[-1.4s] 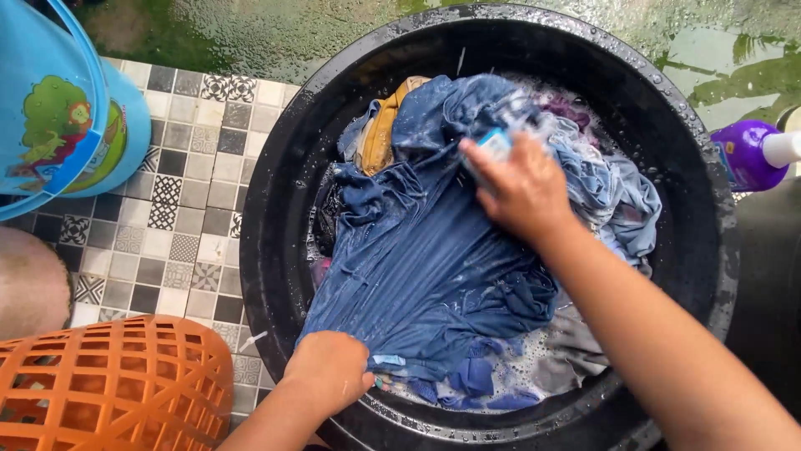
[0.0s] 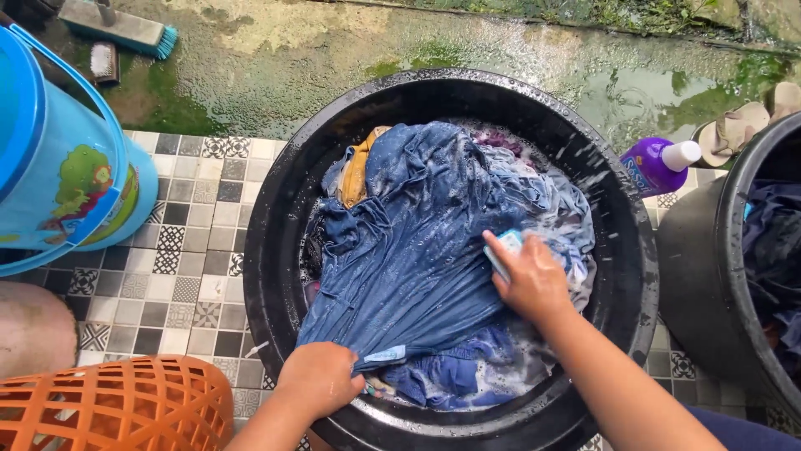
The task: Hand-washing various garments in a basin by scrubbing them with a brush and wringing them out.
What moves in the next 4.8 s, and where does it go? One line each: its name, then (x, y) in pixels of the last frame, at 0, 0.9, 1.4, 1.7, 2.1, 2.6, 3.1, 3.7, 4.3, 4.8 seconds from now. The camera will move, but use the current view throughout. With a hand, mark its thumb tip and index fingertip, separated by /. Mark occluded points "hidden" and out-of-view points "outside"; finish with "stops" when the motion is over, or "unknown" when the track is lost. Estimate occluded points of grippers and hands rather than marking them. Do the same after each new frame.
dark blue shirt: (413, 251) (408, 245) (450, 239) (501, 195) (720, 133) (468, 278) (491, 246) (510, 343) (442, 304) (441, 267)
left hand: (359, 377)/(340, 376) (324, 351)/(316, 339) (405, 265)/(401, 264) (584, 299)/(441, 152) (493, 268)/(424, 185) (467, 254)/(428, 185) (430, 291)/(467, 171) (446, 298)/(498, 278) (407, 318)/(422, 295) (431, 310)/(424, 266)
right hand: (488, 276)/(477, 235) (424, 345)/(419, 315) (472, 279)/(479, 171) (505, 183)/(480, 175) unknown

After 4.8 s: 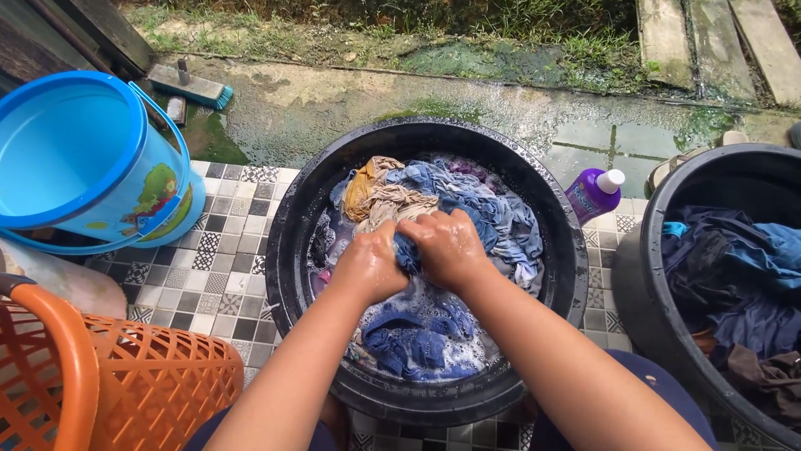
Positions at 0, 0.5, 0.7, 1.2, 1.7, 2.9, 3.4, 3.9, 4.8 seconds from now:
dark blue shirt: (408, 251) (436, 199) (435, 208) (427, 217) (386, 186) (450, 164) (409, 159) (428, 157) (442, 157)
left hand: (396, 277)/(394, 248) (444, 269)/(396, 206) (447, 261)/(411, 201) (451, 251)/(432, 205) (446, 221)/(425, 196) (375, 218)/(439, 222) (454, 289)/(446, 267) (441, 269)/(434, 265) (430, 255)/(420, 252)
right hand: (428, 243)/(404, 232) (416, 208)/(435, 182) (398, 204)/(421, 192) (387, 206)/(412, 185) (414, 269)/(388, 244) (393, 221)/(389, 210) (393, 245)/(392, 227) (397, 218)/(404, 205) (405, 208)/(417, 203)

